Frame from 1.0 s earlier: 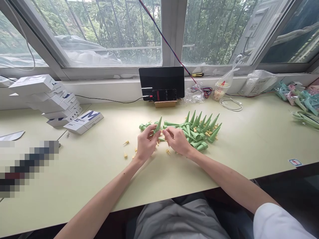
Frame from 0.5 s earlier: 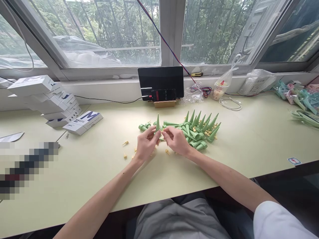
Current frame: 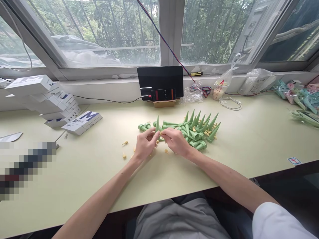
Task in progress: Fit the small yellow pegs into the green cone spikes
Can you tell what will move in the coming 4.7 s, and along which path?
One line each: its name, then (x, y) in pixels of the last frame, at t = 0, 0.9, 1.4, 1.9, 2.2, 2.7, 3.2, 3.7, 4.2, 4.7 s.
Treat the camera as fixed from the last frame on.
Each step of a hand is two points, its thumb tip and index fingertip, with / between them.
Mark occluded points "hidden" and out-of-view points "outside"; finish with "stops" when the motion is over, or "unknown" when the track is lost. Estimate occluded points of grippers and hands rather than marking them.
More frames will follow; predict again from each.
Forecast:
green cone spike: (158, 125) (160, 126) (161, 127) (163, 127) stops
left hand: (160, 133)/(161, 133) (161, 133)/(162, 131) (161, 135)/(163, 127) (162, 137)/(163, 126) (161, 139)/(163, 126) (161, 139)/(164, 128) stops

